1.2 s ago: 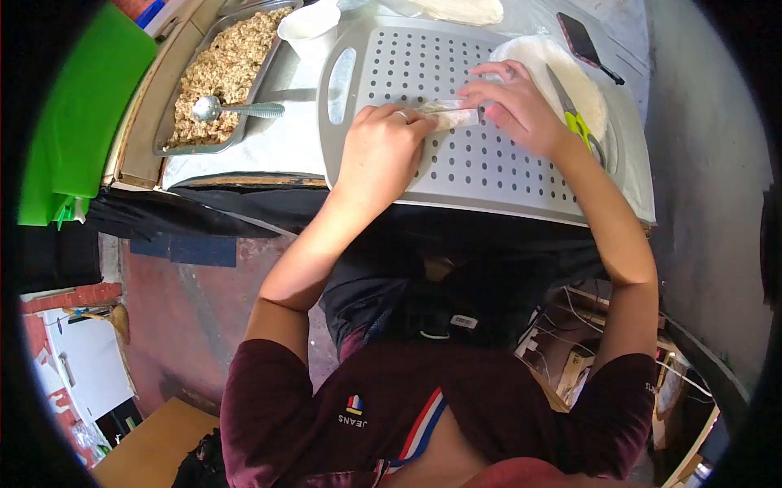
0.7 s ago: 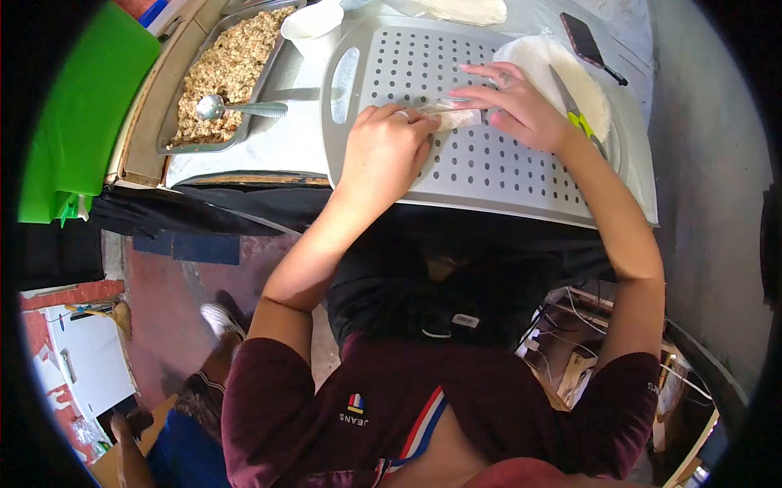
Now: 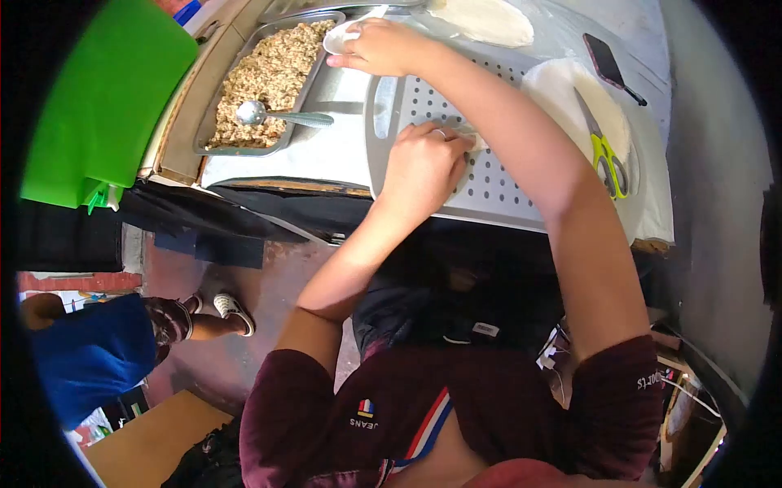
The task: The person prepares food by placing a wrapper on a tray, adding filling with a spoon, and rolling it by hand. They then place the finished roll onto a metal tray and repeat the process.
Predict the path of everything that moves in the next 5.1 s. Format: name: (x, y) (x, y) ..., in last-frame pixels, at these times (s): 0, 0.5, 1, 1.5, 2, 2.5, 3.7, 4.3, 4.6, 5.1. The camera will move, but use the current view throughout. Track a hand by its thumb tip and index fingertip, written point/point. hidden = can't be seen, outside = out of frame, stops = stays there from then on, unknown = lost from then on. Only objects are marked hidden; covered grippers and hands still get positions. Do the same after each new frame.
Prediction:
filled spring roll: (470, 139) (484, 137) (483, 141) (485, 139) (484, 142) (481, 138) (475, 124) (526, 147) (535, 158) outside
left hand: (457, 156)/(466, 145) (458, 156)/(467, 146) (461, 156)/(469, 147) (461, 156)/(469, 147) (461, 157)/(471, 146) (467, 147)/(467, 132) (474, 118)/(476, 108) (520, 156)/(514, 154) (533, 171)/(530, 168) outside
right hand: (329, 66)/(352, 50) (461, 27)/(421, 45) (501, 131)/(477, 126) (530, 136)/(504, 121) (495, 133)/(466, 126) (497, 154)/(492, 132) (499, 117)/(491, 114) (553, 154)/(537, 141) (548, 159)/(541, 143) (567, 199)/(557, 182)

